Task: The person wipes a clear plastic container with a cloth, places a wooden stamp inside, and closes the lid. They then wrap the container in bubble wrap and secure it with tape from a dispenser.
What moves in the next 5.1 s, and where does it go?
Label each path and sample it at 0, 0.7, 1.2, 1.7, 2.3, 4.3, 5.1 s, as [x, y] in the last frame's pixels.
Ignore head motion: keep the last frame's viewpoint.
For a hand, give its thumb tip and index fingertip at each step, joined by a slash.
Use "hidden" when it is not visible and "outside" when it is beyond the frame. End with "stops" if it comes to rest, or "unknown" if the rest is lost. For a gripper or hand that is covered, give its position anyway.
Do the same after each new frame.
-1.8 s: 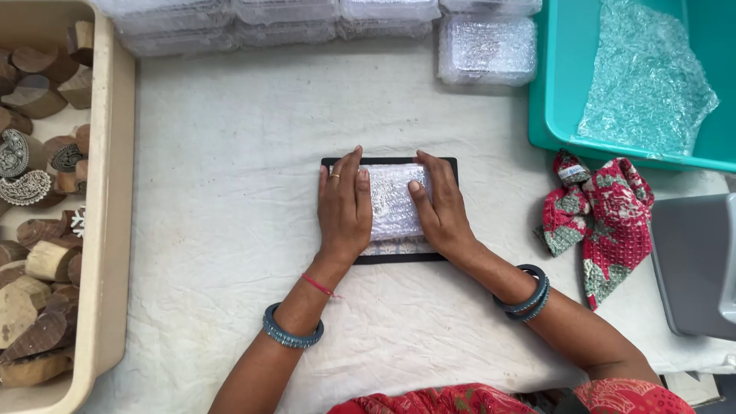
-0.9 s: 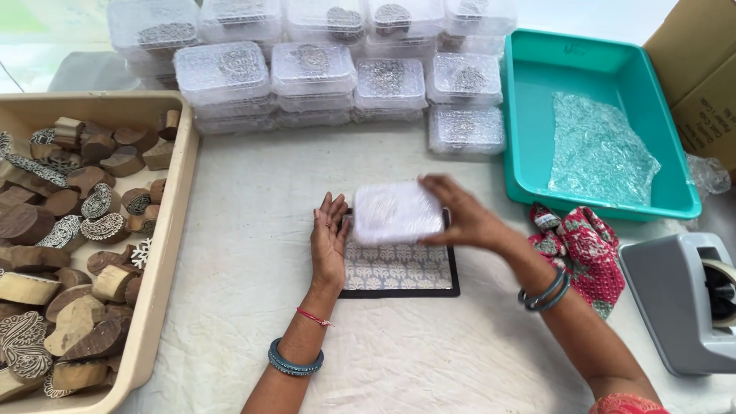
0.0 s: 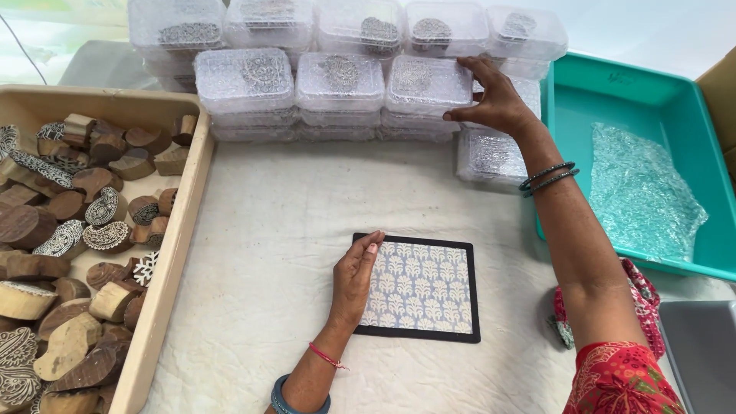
bubble-wrapped plastic container: [429, 85] [426, 84] [441, 107] stops
red patterned cloth: [635, 297] [635, 297] [635, 297] [635, 297] [631, 329] [449, 290] [479, 304]
clear hinged plastic container: hidden hidden hidden hidden hidden outside [437, 279]
left hand: [374, 246]/[381, 233] [384, 251]/[387, 236] [383, 249]/[382, 233] [386, 266]/[388, 250] [399, 266]/[400, 251] outside [414, 250]/[410, 225]
right hand: [446, 118]/[459, 58] [435, 114]/[450, 67] [456, 146]/[465, 114] [621, 354]/[616, 330] [570, 320]/[597, 284] [471, 280]/[462, 262] [478, 291]/[470, 267]

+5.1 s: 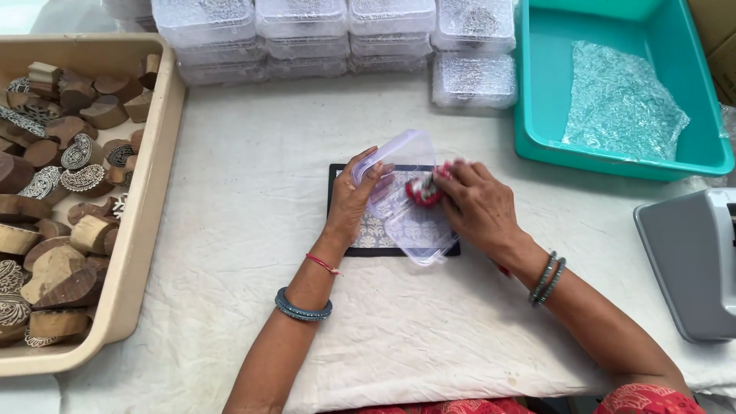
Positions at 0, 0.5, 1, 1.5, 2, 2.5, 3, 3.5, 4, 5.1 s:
red patterned cloth: [428, 190] [380, 180] [373, 183] [401, 171] [434, 177] [406, 166] [413, 134] [443, 149] [450, 145] [363, 195]
clear hinged plastic container: [405, 195] [419, 184] [418, 199] [402, 185] [403, 201] [402, 205] [408, 201] [427, 186] [415, 190] [396, 156]
left hand: [378, 165]/[378, 150] [365, 156]/[382, 145] [361, 158]/[379, 146] [378, 162]/[386, 162] [384, 163]/[370, 152] [387, 183]/[364, 136] [367, 163]/[371, 144] [383, 171]/[387, 155] [360, 148]/[378, 158] [348, 152]/[353, 137]
right hand: [443, 202]/[434, 181] [376, 203]/[371, 180] [380, 200]/[371, 173] [416, 185]/[414, 158] [454, 171]/[441, 163] [408, 194]/[394, 178] [441, 152]/[433, 138] [458, 154]/[449, 145] [468, 124]/[458, 125] [387, 204]/[379, 184]

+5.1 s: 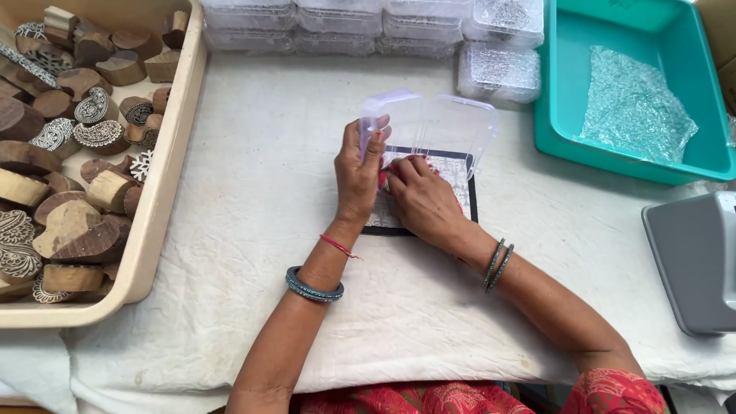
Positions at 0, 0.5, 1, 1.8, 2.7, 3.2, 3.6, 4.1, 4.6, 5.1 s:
red patterned cloth: [391, 178] [455, 132] [458, 137] [445, 147] [397, 190] [469, 145] [425, 163] [475, 150] [443, 145] [505, 144]
clear hinged plastic container: [423, 144] [425, 166] [417, 163] [412, 167] [428, 166] [419, 164] [411, 122] [410, 112] [392, 125] [420, 135]
left hand: [378, 134]/[379, 121] [404, 139]/[395, 148] [377, 131]/[376, 139] [373, 138]/[375, 155] [379, 136]/[373, 140] [378, 150]/[382, 146] [366, 156]/[369, 141] [408, 162]/[389, 145] [398, 170]/[404, 159] [410, 161]/[419, 160]
right hand: [403, 194]/[397, 172] [432, 156]/[423, 140] [470, 161]/[461, 145] [450, 169]/[451, 156] [396, 227]/[395, 203] [449, 167]/[466, 143] [418, 199]/[419, 171] [420, 187]/[472, 137] [438, 175]/[445, 152] [507, 159]/[509, 136]

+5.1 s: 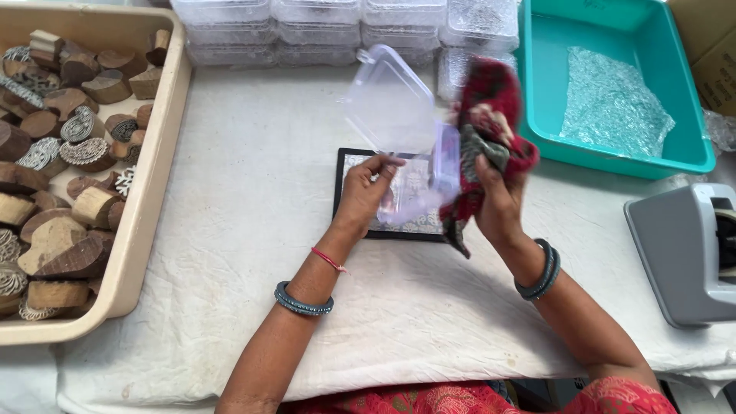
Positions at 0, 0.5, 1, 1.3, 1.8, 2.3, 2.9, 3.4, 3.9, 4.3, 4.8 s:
red patterned cloth: [483, 144] [470, 169] [473, 123] [441, 164] [378, 166] [421, 215] [470, 166] [402, 114] [371, 137] [431, 129] [445, 158]
clear hinged plastic container: [403, 138] [401, 161] [398, 152] [398, 194] [390, 207] [390, 192] [383, 156] [393, 167] [390, 162] [389, 156] [374, 143]
left hand: [394, 164]/[403, 162] [391, 169]/[388, 160] [361, 169]/[358, 161] [360, 171]/[360, 172] [366, 176]/[358, 173] [371, 174]/[377, 154] [344, 152]/[356, 155] [364, 151]/[381, 143] [359, 150]/[375, 144] [352, 144]/[371, 141] [319, 135]/[348, 135]
right hand: [485, 158]/[486, 136] [481, 143]/[459, 139] [477, 99]/[466, 98] [443, 160]/[438, 156] [379, 193]/[358, 168] [429, 250]/[401, 234] [467, 167]/[470, 143] [418, 139]/[409, 99] [388, 167]/[368, 126] [422, 141]/[415, 121] [440, 146]/[428, 133]

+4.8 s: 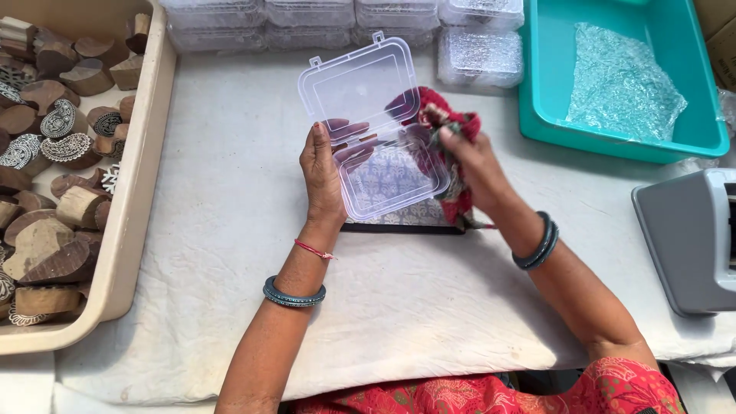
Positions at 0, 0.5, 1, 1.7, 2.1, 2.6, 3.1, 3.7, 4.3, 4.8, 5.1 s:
red patterned cloth: [446, 144] [429, 156] [413, 212] [425, 160] [548, 178] [555, 194] stops
clear hinged plastic container: [374, 131] [387, 136] [363, 108] [348, 119] [389, 149] [393, 149] [399, 149] [397, 149] [393, 147] stops
paisley carved wooden stamp: [67, 148] [67, 148] [67, 148] [67, 148] [67, 148] [67, 148] [67, 148] [67, 148] [67, 148] [67, 149] [51, 137]
left hand: [315, 124]/[346, 123] [324, 132]/[352, 134] [315, 126]/[329, 114] [300, 139]/[318, 143] [356, 120]/[364, 136] [374, 169]/[354, 134] [391, 208]/[369, 152] [387, 205]/[353, 145] [196, 101]/[154, 68] [60, 168]/[68, 132] [51, 154]/[26, 121]
right hand: [443, 134]/[431, 119] [448, 127]/[421, 127] [414, 162]/[392, 163] [405, 205]/[403, 187] [498, 183]/[504, 143] [413, 209]/[411, 199] [418, 213]/[415, 202] [413, 212]/[418, 162] [410, 212]/[411, 168] [420, 185]/[427, 154] [419, 185]/[424, 154]

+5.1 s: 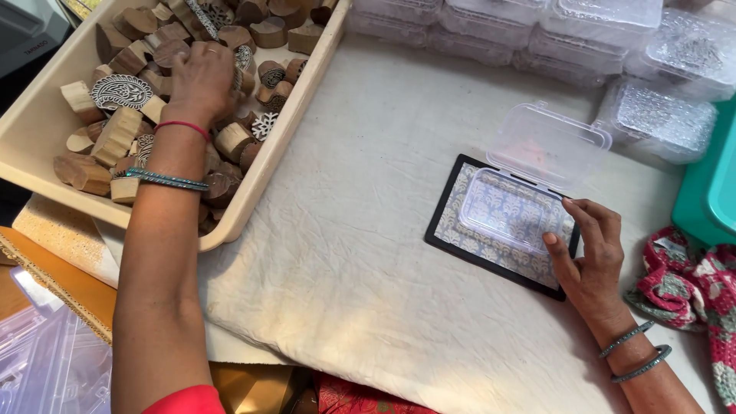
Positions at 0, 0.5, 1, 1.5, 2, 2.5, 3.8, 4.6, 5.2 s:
red patterned cloth: [688, 290] [688, 290] [688, 290] [721, 277] [667, 241] [647, 233] [669, 269] [640, 284] [645, 295]
paisley carved wooden stamp: [239, 78] [360, 46] [539, 213] [632, 259] [655, 265] [644, 258] hidden [655, 223] [645, 230]
left hand: [234, 92]/[228, 60] [359, 17]/[350, 26] [532, 193]/[540, 190] [618, 200]/[652, 247] [653, 199]/[682, 246] [666, 191]/[667, 211] [646, 254]/[722, 201] [633, 201]/[653, 188] [644, 223]/[643, 195]
right hand: [547, 232]/[566, 203] [515, 254]/[523, 229] [603, 262]/[626, 232] [734, 294]/outside [680, 268]/[704, 251] [683, 255]/[697, 238] [715, 244]/[705, 240] [638, 316]/[653, 280] [675, 333]/[674, 291]

